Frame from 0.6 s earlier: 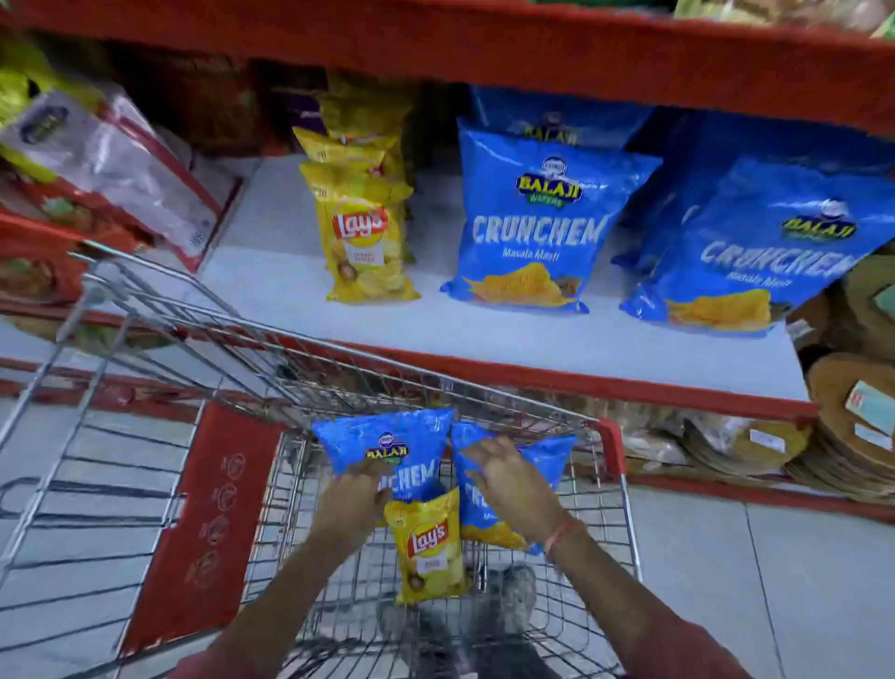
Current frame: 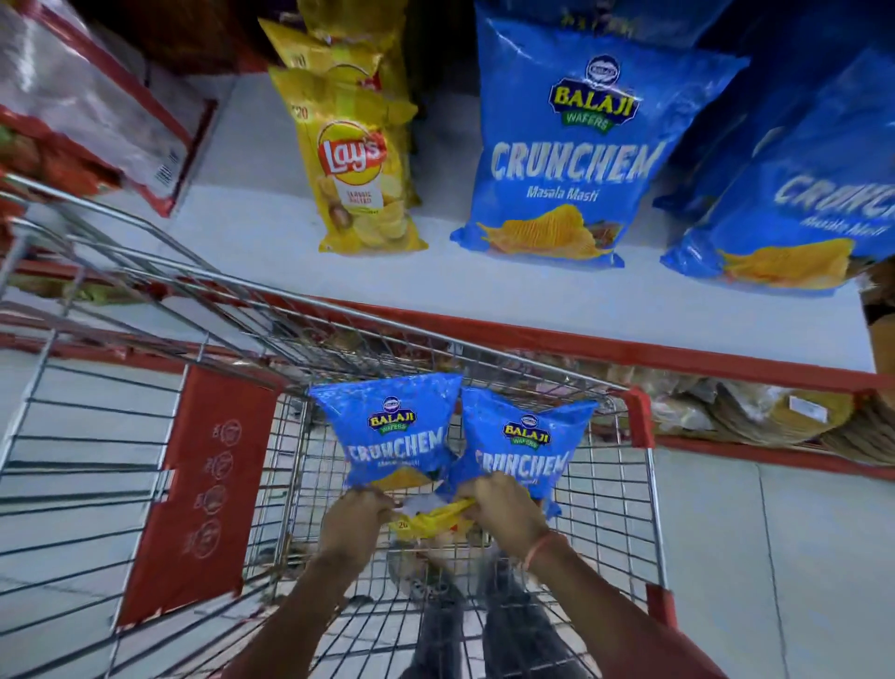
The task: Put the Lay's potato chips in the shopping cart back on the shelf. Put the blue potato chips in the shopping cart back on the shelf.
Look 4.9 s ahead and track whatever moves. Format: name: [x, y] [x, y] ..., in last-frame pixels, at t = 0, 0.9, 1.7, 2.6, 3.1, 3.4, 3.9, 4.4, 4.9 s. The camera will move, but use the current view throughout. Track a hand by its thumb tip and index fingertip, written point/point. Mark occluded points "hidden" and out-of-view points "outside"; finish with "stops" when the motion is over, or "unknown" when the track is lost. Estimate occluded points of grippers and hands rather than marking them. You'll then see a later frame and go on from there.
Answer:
yellow Lay's chips bag: [431, 522] [378, 255] [364, 217] stops
blue Balaji Crunchem chips bag: [394, 434] [394, 434] [394, 434] [393, 459] [576, 318] [652, 261] [679, 254] stops
blue Balaji Crunchem chips bag: [519, 451] [519, 451] [519, 451] [519, 451] [519, 451] [519, 451] [519, 451] [519, 451] [537, 487]
left hand: [398, 510]/[396, 508] [273, 198]/[280, 181] [317, 380]/[315, 364] [307, 453]/[316, 447] [428, 228]/[450, 207] [547, 171]/[555, 152] [543, 358]/[526, 340] [456, 425]/[471, 404] [460, 479]/[484, 459]
right hand: [461, 509]/[456, 496] [453, 201]/[451, 177] [434, 332]/[435, 322] [474, 457]/[463, 441] [753, 254]/[749, 225] [795, 196]/[799, 178] [653, 350]/[663, 324] [587, 449]/[578, 428] [664, 508]/[642, 445]

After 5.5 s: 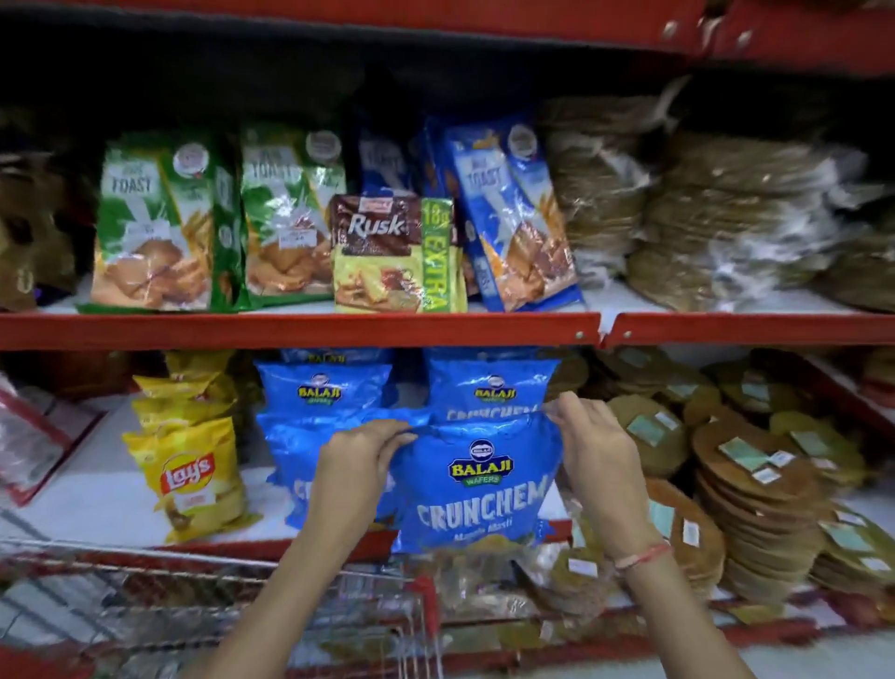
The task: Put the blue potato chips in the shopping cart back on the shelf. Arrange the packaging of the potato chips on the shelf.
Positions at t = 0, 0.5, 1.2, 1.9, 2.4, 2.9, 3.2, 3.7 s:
blue Balaji Crunchem chips bag: [310, 469] [310, 469] [310, 469] [310, 469] [325, 466] [290, 472] [301, 468] [301, 468]
blue Balaji Crunchem chips bag: [475, 484] [522, 462] stops
left hand: [407, 437]/[407, 431] [452, 425]/[458, 421] [125, 439]/[140, 426] [127, 470]/[119, 440] [285, 412]/[293, 401] [241, 416]/[242, 410] [333, 407]/[321, 385] [441, 455]/[455, 442]
right hand: [555, 415]/[562, 426] [584, 409]/[590, 411] [230, 409]/[235, 411] [190, 432]/[215, 412] [376, 410]/[399, 411] [368, 428]/[348, 413] [403, 406]/[423, 381] [556, 426]/[543, 419]

